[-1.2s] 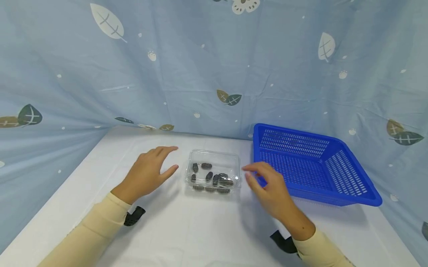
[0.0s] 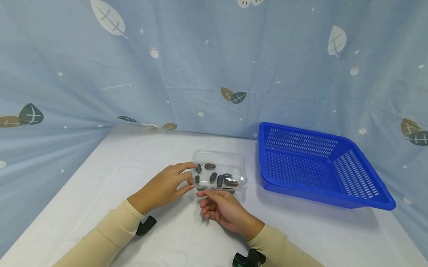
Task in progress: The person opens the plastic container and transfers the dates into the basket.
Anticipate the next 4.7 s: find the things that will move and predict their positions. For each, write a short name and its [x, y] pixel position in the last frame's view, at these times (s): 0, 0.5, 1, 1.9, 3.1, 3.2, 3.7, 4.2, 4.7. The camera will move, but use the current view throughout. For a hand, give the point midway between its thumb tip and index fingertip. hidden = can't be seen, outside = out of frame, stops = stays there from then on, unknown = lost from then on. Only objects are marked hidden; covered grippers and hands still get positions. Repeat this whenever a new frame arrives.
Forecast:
left hand: [189, 189] [190, 190] [195, 182] [194, 184] [188, 184] [189, 184] [205, 188] [221, 184] [226, 183]
right hand: [198, 195] [200, 193] [200, 194] [200, 195] [199, 197] [199, 197] [216, 201] [230, 196] [232, 194]

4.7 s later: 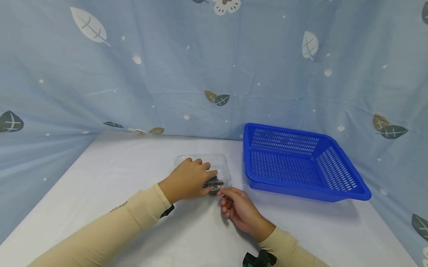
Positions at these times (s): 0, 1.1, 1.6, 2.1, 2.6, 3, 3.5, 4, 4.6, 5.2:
clear plastic clamshell container: [205, 174] [198, 181] [195, 176] [194, 176] [193, 181] [195, 183] stops
dark brown date: [182, 186] [182, 186] [182, 186] [182, 186] [182, 186] [182, 186] [182, 186] [182, 186] [175, 200] [177, 199]
left hand: [211, 183] [196, 162] [179, 137] [174, 158] [175, 172] [179, 179] stops
right hand: [218, 194] [215, 206] [213, 212] [213, 215] [218, 221] [213, 209] [190, 181] [191, 193] [190, 198] [191, 200]

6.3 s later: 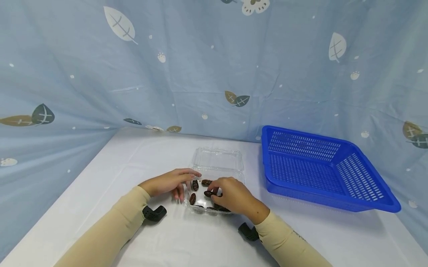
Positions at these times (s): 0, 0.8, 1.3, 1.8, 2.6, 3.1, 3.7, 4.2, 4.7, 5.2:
dark brown date: [209, 194] [273, 148] [287, 163] [285, 176] stops
right hand: [208, 196] [273, 151] [288, 166] [287, 178] [265, 160] [207, 180] [195, 185] [193, 195] [191, 201] [191, 203]

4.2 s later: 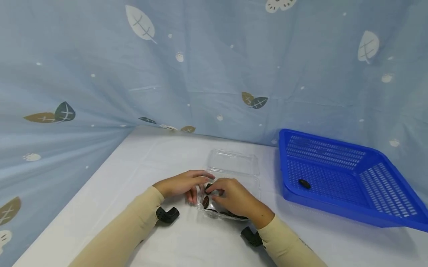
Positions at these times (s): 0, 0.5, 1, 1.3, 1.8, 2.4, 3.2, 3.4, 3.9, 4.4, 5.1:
dark brown date: [206, 202] [206, 203] [207, 203] [207, 204] [215, 188] [271, 161] [308, 170] [307, 174] [306, 179] stops
right hand: [207, 198] [205, 205] [205, 207] [205, 207] [216, 193] [272, 165] [307, 174] [308, 179] [309, 181] [306, 160] [233, 179]

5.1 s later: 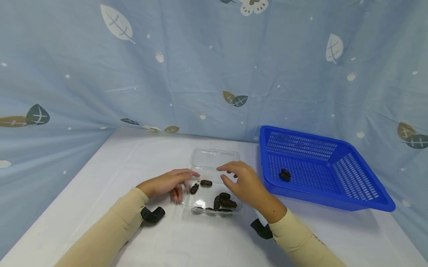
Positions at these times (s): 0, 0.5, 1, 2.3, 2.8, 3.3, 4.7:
dark brown date: [195, 188] [195, 188] [195, 189] [237, 159] [288, 152] [291, 168] [290, 172]
right hand: [217, 175] [194, 185] [193, 190] [237, 161] [288, 154] [293, 171] [226, 170]

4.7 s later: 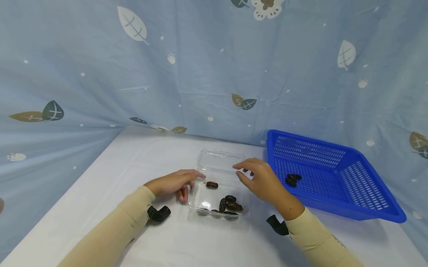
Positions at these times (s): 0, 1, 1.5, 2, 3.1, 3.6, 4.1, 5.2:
dark brown date: [212, 185] [212, 185] [214, 186] [217, 188] [284, 154] [306, 170] [303, 178] [304, 184]
right hand: [233, 173] [209, 188] [209, 189] [211, 193] [281, 156] [305, 172] [304, 180] [243, 170]

